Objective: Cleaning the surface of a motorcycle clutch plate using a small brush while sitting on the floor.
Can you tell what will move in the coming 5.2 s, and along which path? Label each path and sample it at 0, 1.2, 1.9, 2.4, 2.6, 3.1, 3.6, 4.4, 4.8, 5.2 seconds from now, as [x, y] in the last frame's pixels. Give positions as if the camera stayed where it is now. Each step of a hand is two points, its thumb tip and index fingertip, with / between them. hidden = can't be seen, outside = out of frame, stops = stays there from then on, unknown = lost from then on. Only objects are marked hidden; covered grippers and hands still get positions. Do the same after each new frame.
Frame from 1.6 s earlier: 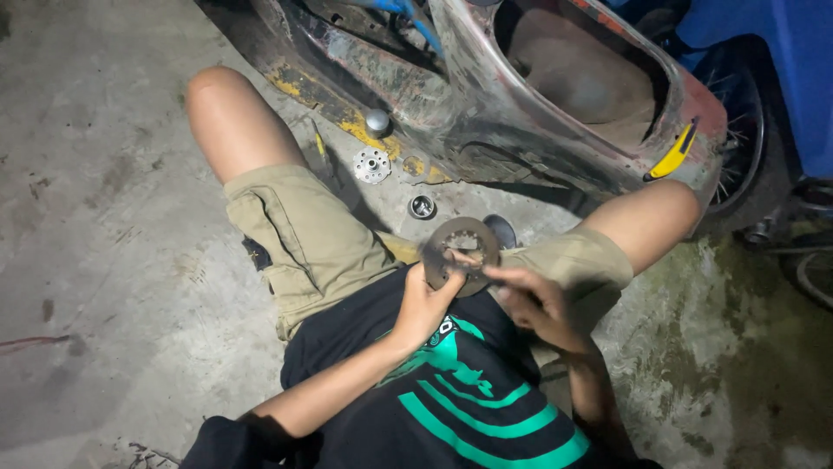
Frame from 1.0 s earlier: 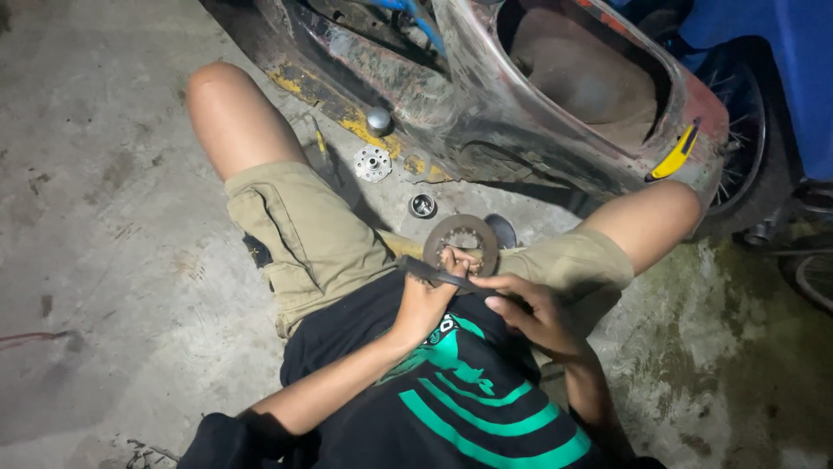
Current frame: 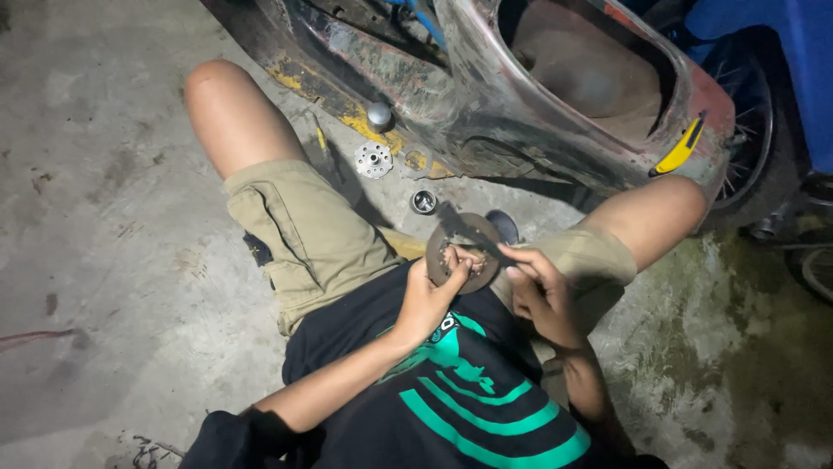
small black brush: [483, 240] [459, 274] [480, 243] [457, 275] [475, 253] [479, 241] [480, 237] [482, 230] [483, 230] [487, 223]
left hand: [475, 261]/[463, 282] [473, 257]/[453, 282] [468, 259]/[454, 279] [470, 258]/[454, 279] [474, 256]/[461, 277] [470, 257]/[457, 278] [478, 263]/[458, 285] [493, 278]/[498, 273] [491, 276]/[495, 271] [490, 274]/[493, 268]
right hand: [511, 274]/[498, 252] [494, 292]/[481, 266] [506, 276]/[496, 251] [492, 295]/[479, 272] [505, 281]/[492, 259] [509, 273]/[498, 251] [504, 269]/[493, 249] [511, 259]/[497, 244] [512, 260]/[508, 234] [516, 256]/[509, 237]

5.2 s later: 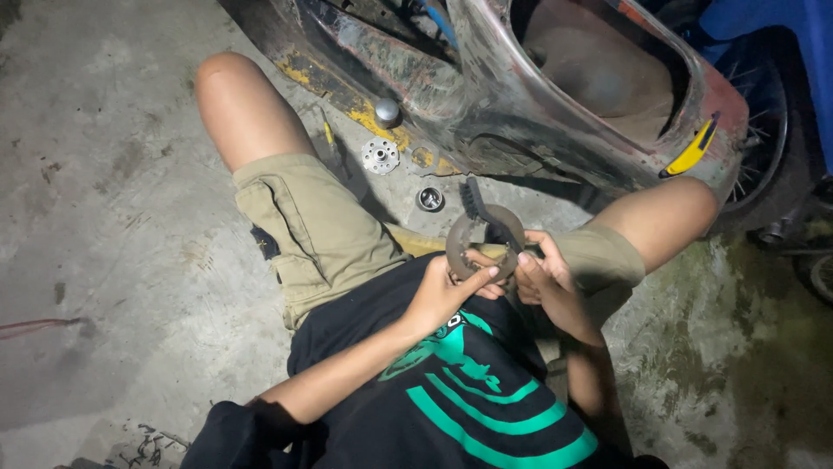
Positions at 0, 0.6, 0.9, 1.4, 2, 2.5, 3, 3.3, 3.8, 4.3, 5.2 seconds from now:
ring-shaped metal clutch plate: [484, 245] [480, 231] [475, 229] [481, 229] [478, 229] [463, 223] stops
small black brush: [493, 221] [498, 213] [514, 218] [470, 257] [510, 229] [474, 246] [475, 256] [473, 256] [482, 247] [493, 238] [483, 258]
left hand: [496, 272]/[499, 266] [484, 258]/[490, 263] [486, 251]/[494, 254] [478, 264]/[482, 266] [484, 254]/[492, 248] [465, 256]/[475, 253] [471, 256]/[478, 254] [469, 258]/[478, 249] [471, 258]/[478, 252] [467, 259]/[475, 254] [476, 253]/[481, 261]
right hand: [522, 255]/[515, 236] [519, 248]/[515, 232] [529, 251]/[532, 225] [495, 281]/[489, 262] [524, 261]/[516, 248] [504, 275]/[498, 257] [505, 279]/[500, 259] [504, 280]/[496, 264] [510, 271]/[504, 253] [513, 270]/[507, 249] [500, 267]/[495, 255]

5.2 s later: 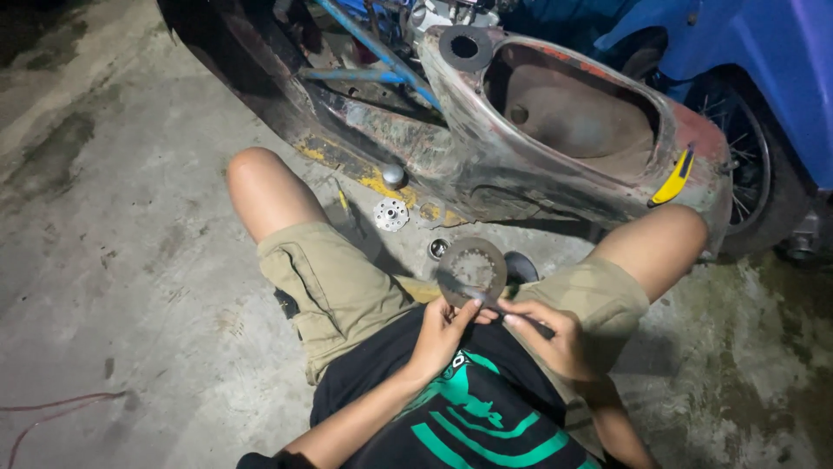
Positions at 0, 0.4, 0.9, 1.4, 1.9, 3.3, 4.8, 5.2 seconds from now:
small black brush: [489, 302] [501, 287] [489, 294] [491, 293] [501, 284] [496, 293] [490, 297] [482, 302]
right hand: [506, 310]/[500, 299] [512, 307]/[504, 297] [512, 307]/[505, 298] [516, 302]/[508, 292] [522, 302]/[512, 292] [519, 304]/[510, 295] [517, 312]/[508, 298] [516, 313]/[507, 301]

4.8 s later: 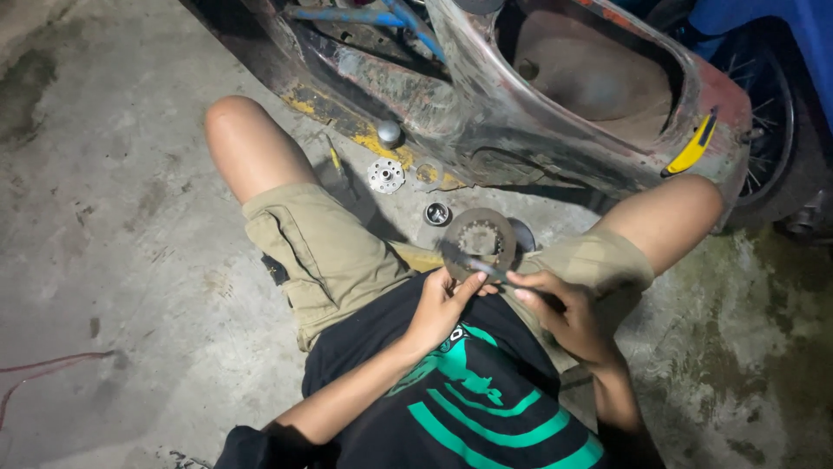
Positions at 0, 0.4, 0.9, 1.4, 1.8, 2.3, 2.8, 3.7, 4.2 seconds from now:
small black brush: [492, 271] [483, 276] [503, 257] [512, 261] [512, 253] [509, 253] [493, 270] [494, 261] [492, 261]
right hand: [520, 287]/[510, 271] [518, 288]/[509, 275] [528, 278]/[516, 264] [533, 284]/[528, 273] [534, 276]/[524, 269] [528, 278]/[520, 270] [526, 288]/[518, 280] [527, 285]/[517, 276] [522, 284]/[523, 249]

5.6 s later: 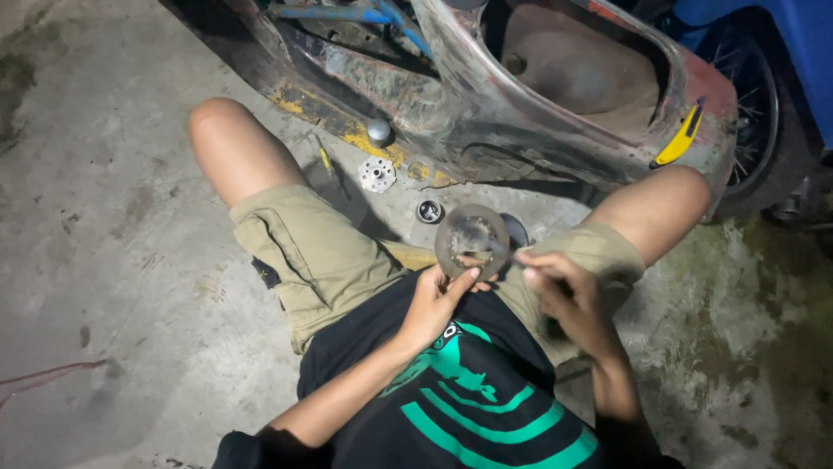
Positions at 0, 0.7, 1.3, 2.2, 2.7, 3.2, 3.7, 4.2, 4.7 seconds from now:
small black brush: [504, 254] [509, 241] [504, 253] [497, 246] [478, 257] [485, 255] [484, 265] [492, 246] [492, 245]

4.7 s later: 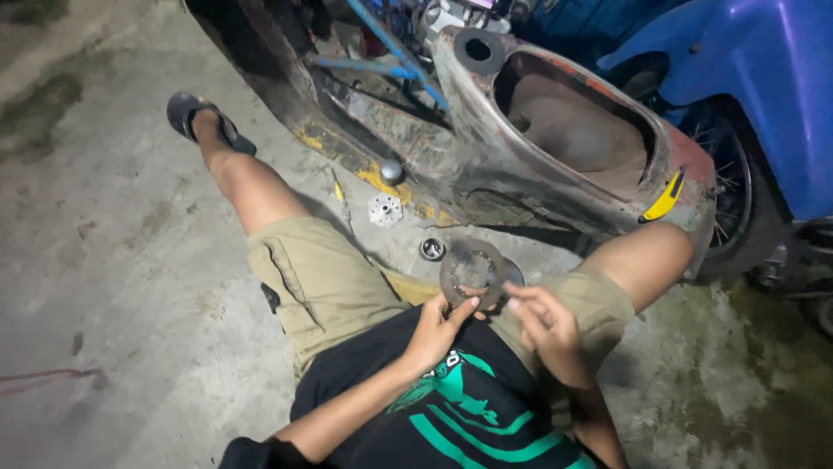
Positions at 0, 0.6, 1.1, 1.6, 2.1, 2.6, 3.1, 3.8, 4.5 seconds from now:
ring-shaped metal clutch plate: [472, 275] [471, 270] [473, 271] [473, 273] [486, 292] [506, 289] [491, 287] [479, 276] [479, 276]
small black brush: [496, 280] [474, 304] [467, 305] [481, 299] [512, 256] [552, 258] [505, 297] [486, 290] [476, 293]
left hand: [480, 297]/[485, 300] [479, 295]/[482, 299] [477, 299]/[480, 305] [480, 296]/[484, 302] [492, 303]/[493, 308] [463, 299]/[484, 278] [464, 292]/[475, 277] [476, 300]/[474, 275] [472, 301]/[469, 274]
right hand: [513, 308]/[505, 295] [507, 320]/[497, 307] [504, 318]/[497, 305] [510, 311]/[505, 298] [518, 290]/[510, 270] [533, 289]/[537, 287] [520, 324]/[524, 305] [520, 311]/[505, 294] [511, 312]/[500, 295]

